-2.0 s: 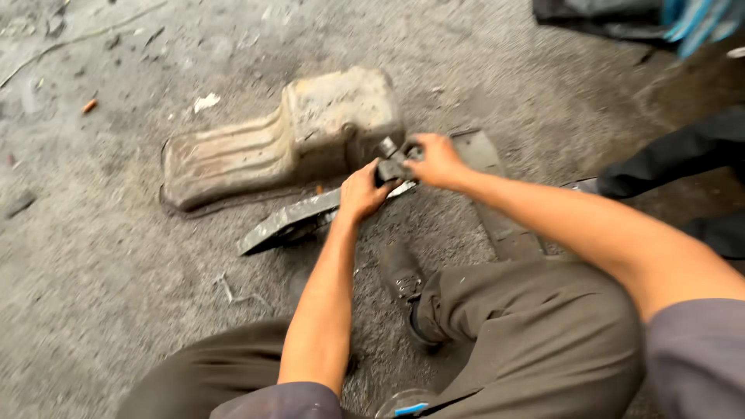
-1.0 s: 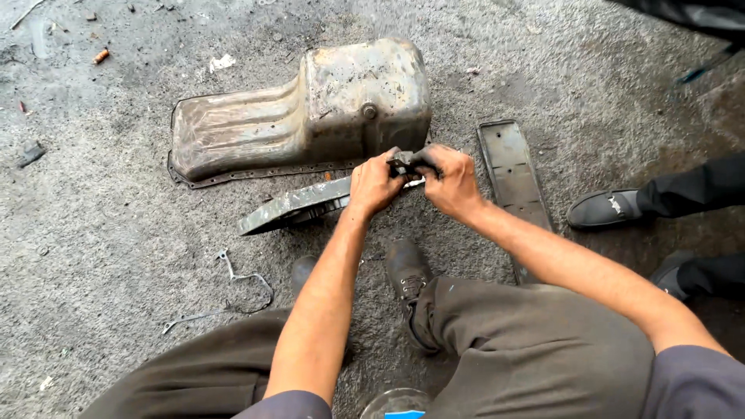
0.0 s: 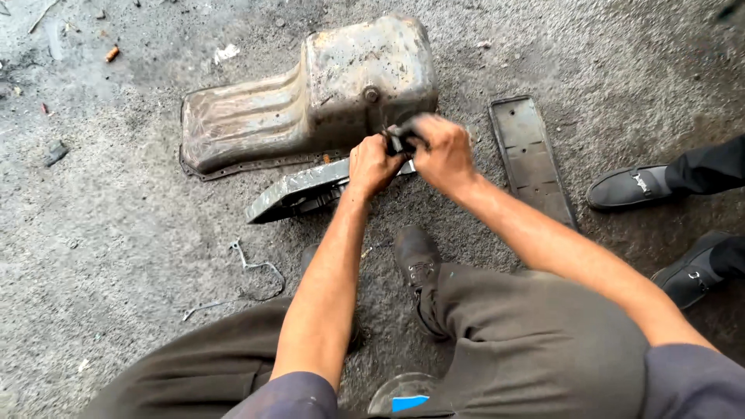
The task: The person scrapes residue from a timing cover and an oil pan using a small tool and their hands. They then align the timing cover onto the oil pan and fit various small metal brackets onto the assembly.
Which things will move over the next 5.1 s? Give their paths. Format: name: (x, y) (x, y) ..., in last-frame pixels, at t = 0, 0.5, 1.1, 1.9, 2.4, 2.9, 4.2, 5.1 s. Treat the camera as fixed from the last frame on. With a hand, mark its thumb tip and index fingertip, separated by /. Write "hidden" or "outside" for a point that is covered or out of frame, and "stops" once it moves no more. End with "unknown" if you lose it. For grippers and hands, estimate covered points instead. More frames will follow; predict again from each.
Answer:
grey cast aluminium timing cover: (338, 178) (334, 181) (331, 180) (333, 183) (327, 179) (333, 180) (373, 167) (385, 159)
small metal bracket scraper tool: (407, 132) (407, 129) (401, 130) (397, 127) (402, 144) (402, 127) (475, 136) (466, 143)
right hand: (418, 134)/(407, 133) (418, 135)/(412, 128) (417, 137)/(410, 132) (415, 136)/(406, 129) (414, 142)/(406, 137) (419, 140)/(411, 136) (466, 141)/(467, 129) (469, 147)/(468, 142)

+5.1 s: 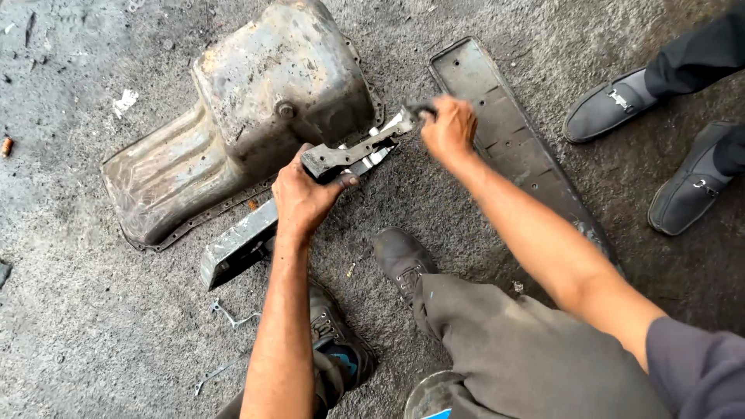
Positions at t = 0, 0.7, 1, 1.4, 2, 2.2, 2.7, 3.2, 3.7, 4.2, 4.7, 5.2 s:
small metal bracket scraper tool: (419, 111) (429, 95) (417, 95) (423, 110) (419, 103) (428, 100) (419, 104) (422, 102) (444, 135) (455, 161) (429, 109) (425, 114)
right hand: (424, 115)/(422, 109) (430, 99)/(431, 88) (418, 101)/(413, 93) (423, 114)/(419, 107) (420, 109)/(417, 105) (424, 105)/(422, 97) (416, 108)/(418, 98) (422, 112)/(422, 103) (446, 143)/(445, 137) (448, 173)/(452, 168) (433, 117)/(429, 109) (430, 122)/(426, 117)

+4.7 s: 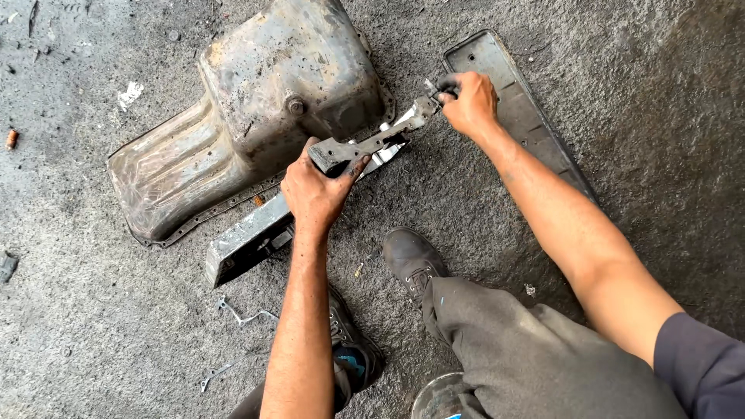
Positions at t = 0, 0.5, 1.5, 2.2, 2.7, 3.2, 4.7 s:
small metal bracket scraper tool: (441, 88) (437, 94) (429, 120) (407, 120) (427, 120) (440, 119) (352, 84)
left hand: (367, 158)/(333, 145) (366, 161)/(333, 149) (365, 170)/(327, 145) (361, 165)/(331, 150) (318, 192)/(301, 173) (285, 165)/(277, 161) (303, 168)/(252, 156)
right hand: (445, 96)/(441, 88) (442, 103)/(438, 97) (425, 124)/(427, 114) (405, 122)/(406, 116) (424, 118)/(430, 110) (436, 111)/(437, 103) (357, 102)/(346, 73)

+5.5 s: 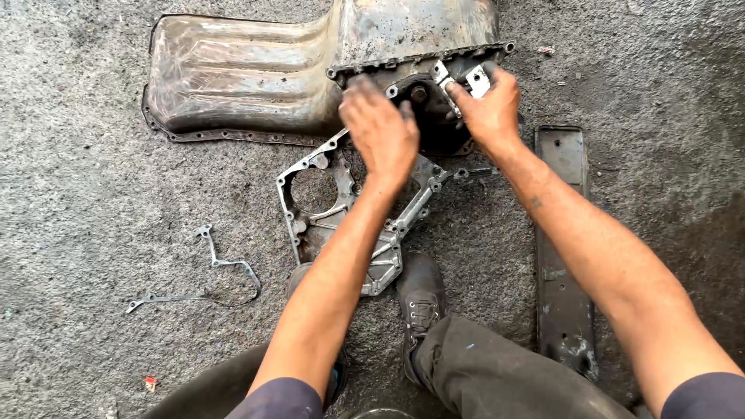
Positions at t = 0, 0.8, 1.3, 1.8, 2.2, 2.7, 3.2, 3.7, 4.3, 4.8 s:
grey cast aluminium timing cover: (390, 163) (401, 160) stops
small metal bracket scraper tool: (463, 84) (495, 41) (445, 51) (494, 41) (491, 39) (506, 33) (495, 35) (485, 26) (479, 25) (477, 27)
left hand: (411, 106)/(371, 75) (420, 136)/(377, 85) (420, 139)/(378, 87) (423, 140)/(385, 86) (423, 141)/(384, 84) (425, 141)/(386, 86) stops
right hand: (455, 84)/(462, 77) (474, 50)/(493, 27) (437, 50)/(448, 29) (471, 50)/(492, 22) (461, 47)/(496, 19) (482, 44)/(507, 33) (467, 46)/(486, 40) (457, 40)/(476, 35) (450, 40)/(477, 29) (447, 40)/(475, 30)

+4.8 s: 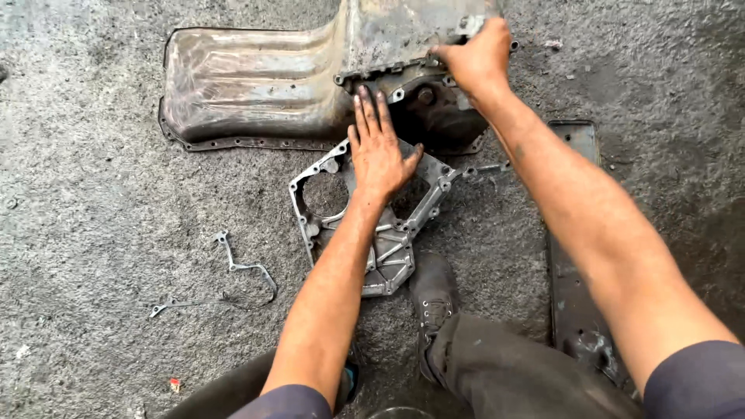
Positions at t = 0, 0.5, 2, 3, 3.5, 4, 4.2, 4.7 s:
small metal bracket scraper tool: (466, 30) (453, 28) (484, 32) (407, 74) (442, 53) (435, 54) (424, 57) (420, 54)
left hand: (423, 146)/(376, 87) (420, 144)/(375, 88) (424, 149)/(380, 93) (400, 159)/(364, 112) stops
right hand: (437, 43)/(464, 33) (425, 48)/(454, 45) (454, 51)/(475, 35) (397, 86)/(406, 75) (412, 74)/(432, 65) (403, 75)/(422, 69) stops

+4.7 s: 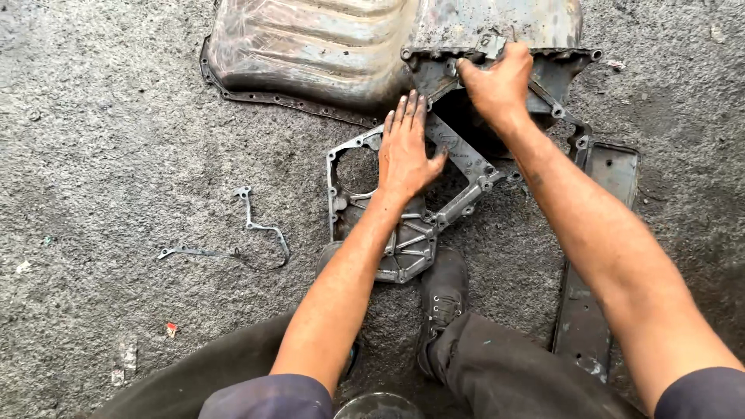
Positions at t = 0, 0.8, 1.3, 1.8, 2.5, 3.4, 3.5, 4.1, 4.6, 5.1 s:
small metal bracket scraper tool: (487, 48) (484, 40) (467, 55) (451, 42) (462, 59) (436, 37) (434, 48) (463, 44) (488, 39) (457, 56)
left hand: (444, 153)/(418, 95) (445, 153)/(417, 94) (445, 149)/(418, 94) (447, 150)/(417, 95) (449, 150)/(418, 95) (451, 148)/(419, 94) (451, 147)/(419, 94) (450, 149)/(417, 94) (443, 147)/(414, 96) (433, 146)/(405, 108)
right hand: (465, 61)/(490, 65) (462, 58)/(469, 57) (454, 67)/(463, 70) (436, 53)/(445, 64) (456, 59)/(466, 64) (431, 49)/(443, 39) (432, 64)/(437, 50) (443, 53)/(460, 61) (460, 57)/(479, 55) (444, 72)/(461, 60)

